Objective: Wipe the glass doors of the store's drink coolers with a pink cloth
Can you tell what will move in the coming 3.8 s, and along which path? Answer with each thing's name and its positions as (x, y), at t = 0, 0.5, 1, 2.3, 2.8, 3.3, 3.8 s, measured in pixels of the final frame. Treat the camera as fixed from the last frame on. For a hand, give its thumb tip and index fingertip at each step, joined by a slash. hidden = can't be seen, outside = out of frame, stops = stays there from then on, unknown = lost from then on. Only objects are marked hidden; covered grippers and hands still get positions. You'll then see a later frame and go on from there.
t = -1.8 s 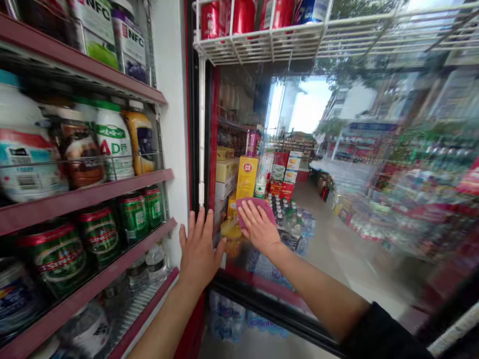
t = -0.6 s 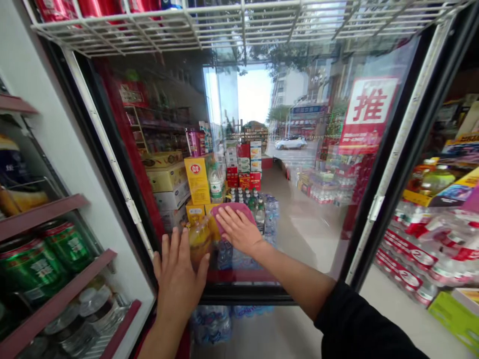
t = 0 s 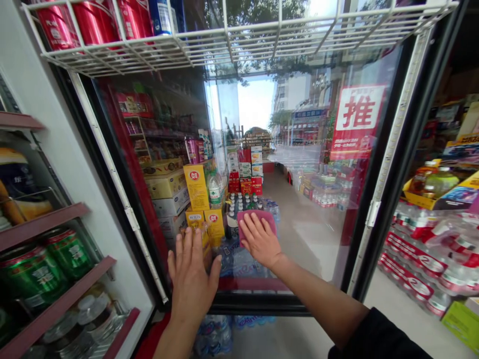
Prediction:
pink cloth: (256, 225) (210, 208) (296, 212) (339, 212) (280, 203) (329, 204) (316, 177)
left hand: (214, 255)/(198, 230) (202, 258)/(185, 233) (225, 255)/(210, 229) (259, 249)/(246, 223) (261, 250)/(245, 223) (275, 246)/(263, 218) (269, 246)/(257, 219)
right hand: (242, 240)/(239, 221) (197, 222)/(190, 202) (276, 222)/(283, 200) (315, 221)/(322, 202) (269, 218)/(266, 196) (310, 216)/(314, 193) (293, 191)/(303, 164)

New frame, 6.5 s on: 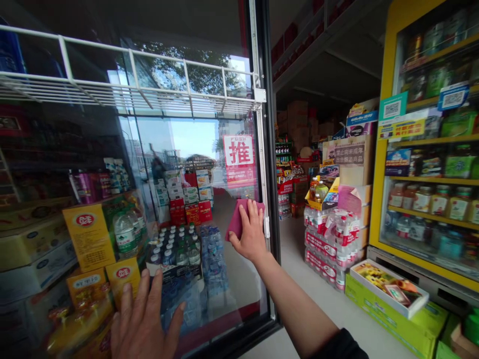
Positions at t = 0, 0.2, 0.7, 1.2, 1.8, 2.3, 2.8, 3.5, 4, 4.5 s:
pink cloth: (245, 219) (248, 227) (215, 200) (90, 236) (182, 218) (93, 239) outside outside outside (2, 340)
left hand: (177, 303)/(158, 272) (169, 307)/(152, 277) (135, 312)/(113, 285) (92, 327)/(55, 302) (48, 358)/outside outside outside outside outside outside
right hand: (233, 232)/(240, 207) (238, 239)/(240, 218) (201, 212)/(207, 188) (76, 270)/(44, 243) (173, 237)/(167, 211) (84, 266)/(61, 237) outside outside outside outside

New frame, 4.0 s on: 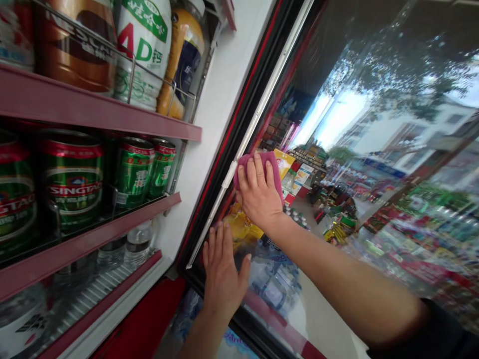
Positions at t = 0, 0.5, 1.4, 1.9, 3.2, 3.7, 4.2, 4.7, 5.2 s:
pink cloth: (257, 176) (244, 208) (247, 206) (348, 285) (343, 309) (253, 232) (294, 250) (438, 341) outside
left hand: (244, 252)/(228, 225) (242, 251)/(225, 225) (245, 252)/(228, 225) (250, 259)/(233, 230) (242, 259)/(234, 232) (242, 256)/(230, 230) (257, 265)/(243, 237) (343, 331)/(351, 293) (373, 340)/(383, 296)
right hand: (237, 192)/(239, 167) (231, 229)/(222, 209) (236, 227)/(228, 203) (325, 298)/(321, 272) (334, 326)/(310, 305) (243, 251)/(232, 230) (280, 270)/(275, 243) (399, 341)/(411, 315) (467, 335)/outside

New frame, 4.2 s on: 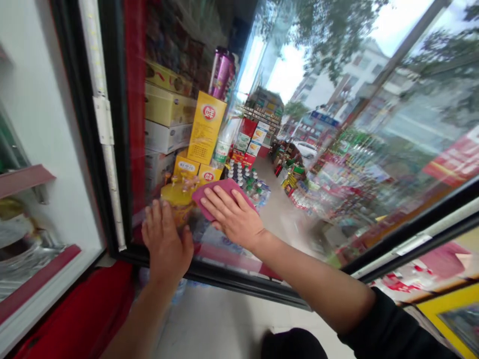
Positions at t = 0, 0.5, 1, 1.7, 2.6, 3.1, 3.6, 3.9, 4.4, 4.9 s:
pink cloth: (224, 200) (326, 231) (369, 226) (347, 206) (330, 174) (428, 178) (343, 155) (410, 192) (395, 134) (248, 87)
left hand: (189, 224)/(165, 202) (265, 249)/(266, 221) (279, 248)/(283, 215) (305, 231)/(319, 194) (320, 231)/(344, 188) (314, 235)/(333, 193) (310, 229)/(324, 183) (290, 227)/(298, 179) (241, 216)/(236, 171) (219, 213)/(210, 165)
right hand: (213, 222)/(201, 199) (305, 240)/(312, 221) (340, 221)/(376, 215) (324, 218)/(342, 195) (310, 199)/(323, 169) (392, 178)/(440, 158) (313, 181)/(333, 144) (371, 194)/(400, 170) (358, 138)/(411, 107) (216, 112)/(226, 47)

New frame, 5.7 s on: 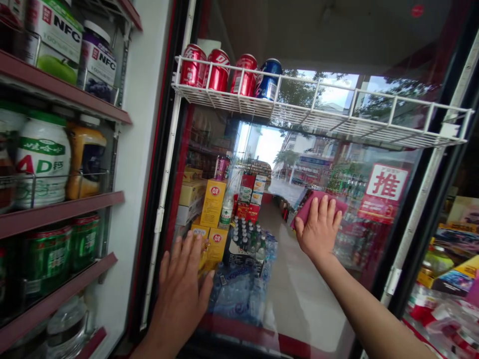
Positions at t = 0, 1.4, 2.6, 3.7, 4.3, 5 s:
pink cloth: (318, 211) (192, 185) (190, 223) (332, 265) (369, 234) (370, 241)
left hand: (206, 268)/(201, 237) (176, 276)/(167, 245) (180, 290)/(171, 258) (271, 319)/(266, 279) (290, 306)/(285, 270) (285, 309)/(285, 274)
right hand: (296, 217)/(314, 197) (174, 202)/(170, 178) (182, 246)/(167, 229) (318, 282)/(312, 258) (343, 239)/(357, 218) (345, 247)/(358, 225)

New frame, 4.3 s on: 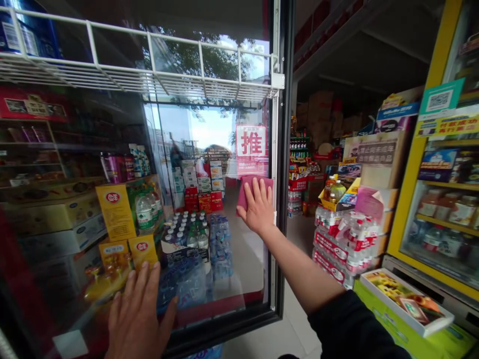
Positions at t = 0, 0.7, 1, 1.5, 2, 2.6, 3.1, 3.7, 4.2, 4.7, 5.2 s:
pink cloth: (255, 194) (256, 200) (248, 188) (152, 200) (211, 187) (134, 193) (169, 194) (83, 198) (8, 207) (47, 248) (135, 251)
left hand: (170, 294)/(156, 264) (167, 299)/(155, 269) (156, 303)/(142, 274) (132, 273)/(111, 243) (79, 263)/(45, 231) (52, 280)/(17, 249) (60, 270)/(28, 239) (5, 298)/outside (1, 300)/outside (28, 295)/outside (66, 308)/(32, 278)
right hand: (238, 206)/(244, 183) (240, 213)/(245, 190) (230, 196)/(242, 174) (134, 223)/(125, 193) (197, 207)/(193, 183) (114, 215)/(111, 185) (159, 215)/(149, 190) (67, 224)/(46, 194) outside (27, 281)/outside (123, 279)/(100, 262)

